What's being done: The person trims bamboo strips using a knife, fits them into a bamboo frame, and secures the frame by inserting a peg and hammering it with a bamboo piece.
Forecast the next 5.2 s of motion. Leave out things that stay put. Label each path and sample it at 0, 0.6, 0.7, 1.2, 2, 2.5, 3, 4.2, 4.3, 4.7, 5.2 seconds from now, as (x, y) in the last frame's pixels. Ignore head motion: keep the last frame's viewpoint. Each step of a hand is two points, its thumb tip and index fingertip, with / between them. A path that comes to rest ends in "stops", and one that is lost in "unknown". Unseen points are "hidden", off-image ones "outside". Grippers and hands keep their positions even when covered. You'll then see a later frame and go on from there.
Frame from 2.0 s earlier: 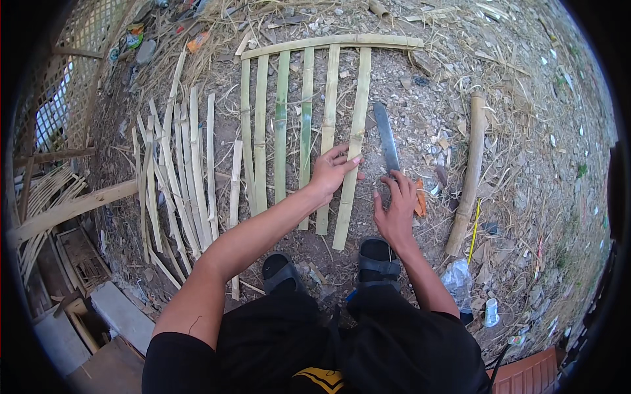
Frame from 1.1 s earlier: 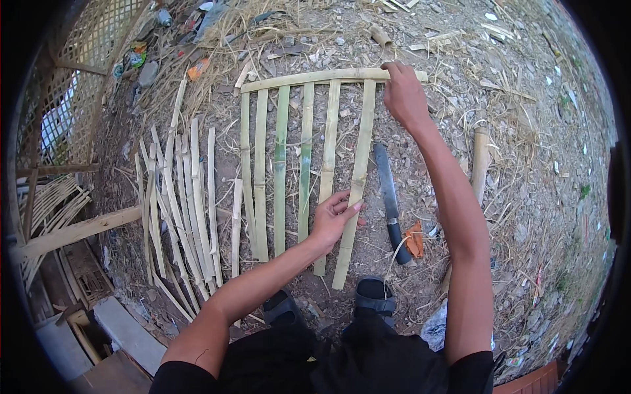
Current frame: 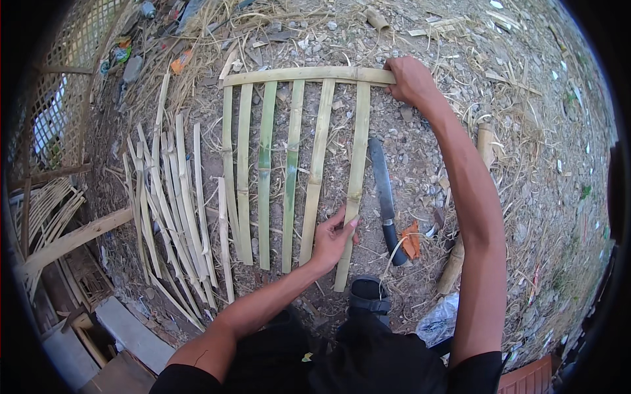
left hand: (357, 222)/(354, 204) (354, 222)/(350, 204) (353, 221)/(348, 203) (356, 220)/(351, 202) (349, 217)/(344, 202) (346, 219)/(333, 195) (346, 221)/(333, 196) (341, 212)/(324, 186) (324, 204)/(305, 180) (319, 208)/(304, 186) (325, 208)/(307, 187)

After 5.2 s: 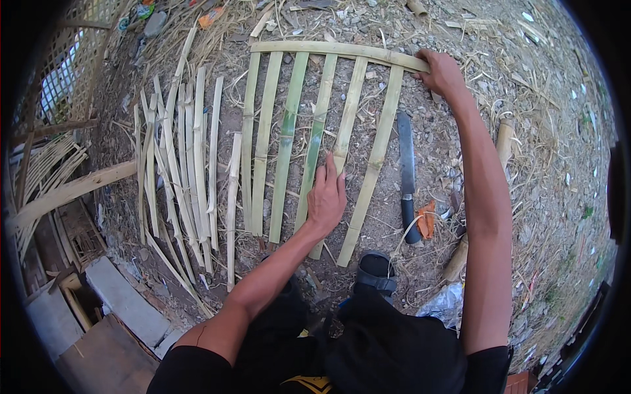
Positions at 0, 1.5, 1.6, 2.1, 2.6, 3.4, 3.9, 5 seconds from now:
left hand: (343, 176)/(328, 152) (358, 196)/(356, 169) (357, 196)/(355, 169) (325, 178)/(313, 151) (291, 188)/(294, 166) (334, 203)/(326, 182) (295, 168)/(276, 150) (368, 200)/(349, 155)

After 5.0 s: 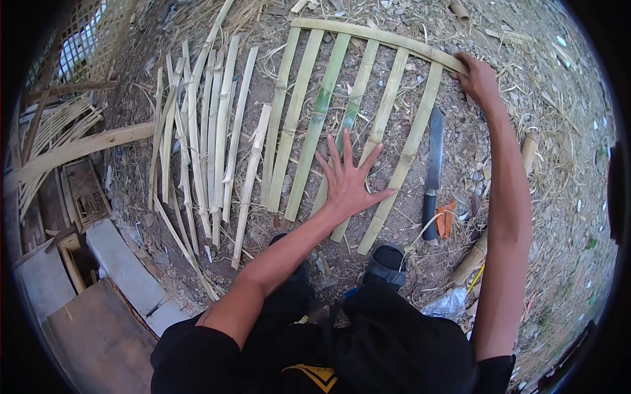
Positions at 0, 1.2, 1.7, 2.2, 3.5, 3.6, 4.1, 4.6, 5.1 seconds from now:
bamboo slat frame: (348, 116) (354, 117) (355, 116) (354, 119) (342, 122) (344, 123) (366, 144) (371, 164) (372, 147)
flat bamboo strip: (407, 159) (407, 159) (407, 159) (407, 159) (391, 171) (392, 173) (402, 207) (397, 223) (392, 216)
left hand: (392, 192)/(380, 144) (276, 149)/(264, 139) (271, 157)/(260, 139) (266, 156)/(257, 138) (387, 195)/(377, 163) (388, 199)/(379, 164) (384, 212)/(384, 183) (302, 128)/(296, 119) (309, 87)/(302, 70)
right hand: (454, 74)/(457, 58) (457, 74)/(459, 57) (458, 74)/(460, 56) (458, 74)/(459, 57) (456, 96)/(459, 81) (459, 102)/(463, 85) (481, 155)/(490, 136) (490, 191)/(500, 173) (500, 203)/(511, 183)

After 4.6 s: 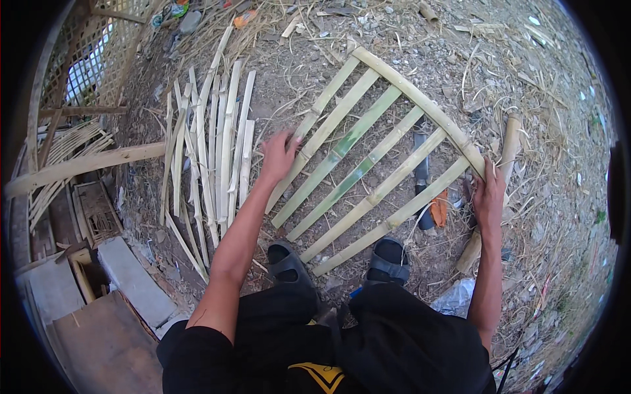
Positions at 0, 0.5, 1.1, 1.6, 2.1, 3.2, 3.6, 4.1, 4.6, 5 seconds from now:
bamboo slat frame: (363, 165) (359, 146) (305, 145) (303, 143) (298, 144) (301, 145) (299, 144) stops
flat bamboo strip: (395, 221) (389, 213) (297, 209) (299, 202) (297, 200) (289, 198) (287, 202) stops
left hand: (299, 140)/(293, 132) (300, 101)/(293, 86) (261, 97)/(259, 85) (288, 95)/(283, 82) (374, 203)/(376, 180) (355, 204)/(357, 189) (353, 205)/(357, 187) (354, 206)/(359, 188) (356, 206)/(362, 190) (361, 205)/(367, 188)
right hand: (481, 177)/(488, 157) (492, 185)/(499, 164) (394, 217)/(411, 200) (388, 213)/(403, 198) (383, 214)/(397, 201) (367, 217)/(378, 204) (363, 215)/(377, 192) (366, 206)/(377, 192) (370, 218)/(381, 197) (376, 234)/(391, 214)

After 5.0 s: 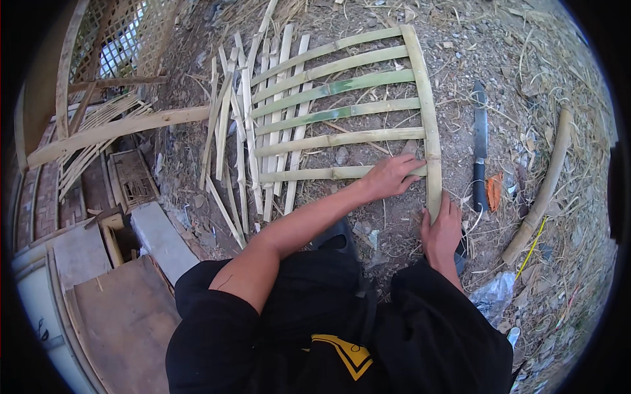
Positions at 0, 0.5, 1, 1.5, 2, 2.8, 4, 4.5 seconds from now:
bamboo slat frame: (351, 110) (346, 112) (340, 113) (341, 112) (343, 113) (350, 103) (357, 97) (357, 97)
left hand: (416, 179)/(423, 161) (418, 182)/(425, 163) (259, 155)/(253, 152) (270, 158)/(258, 153) (271, 157)/(257, 154) (269, 156)/(256, 153) (346, 171)/(348, 153) (343, 166)/(346, 149)
right hand: (428, 211)/(446, 191) (429, 209)/(447, 190) (431, 206)/(447, 188) (433, 207)/(449, 189) (431, 210)/(448, 193) (439, 194)/(455, 178) (509, 278)/(506, 290) (479, 308)/(486, 304)

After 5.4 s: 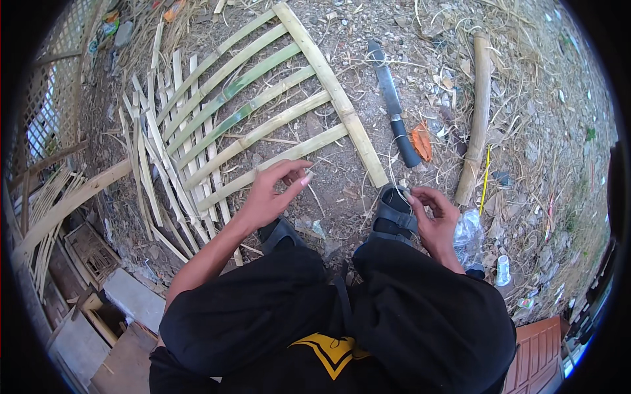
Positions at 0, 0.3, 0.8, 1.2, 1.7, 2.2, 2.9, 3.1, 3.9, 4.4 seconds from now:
thick bamboo piece: (480, 119) (480, 119) (486, 103) (478, 109) (480, 126) (446, 122) (435, 121) (435, 124) (432, 125) (431, 127)
small nail-like peg: (404, 192) (353, 172) (336, 85) (350, 72) (342, 116) (340, 126) (343, 132) (345, 133) stops
left hand: (303, 178)/(306, 162) (350, 173)/(355, 164) (327, 93)/(328, 88) (348, 79)/(339, 74) (340, 121)/(337, 118) (336, 132)/(334, 129) (338, 138)/(337, 131) (338, 141)/(338, 132) (343, 139)/(341, 132) (346, 137)/(344, 129)
right hand: (411, 198)/(415, 189) (348, 180)/(357, 167) (455, 146)/(474, 136) (461, 140)/(478, 139) (463, 158)/(465, 151) (433, 175)/(435, 162) (422, 175)/(424, 159) (423, 175)/(424, 159) (421, 176)/(421, 165) (420, 179)/(420, 167)

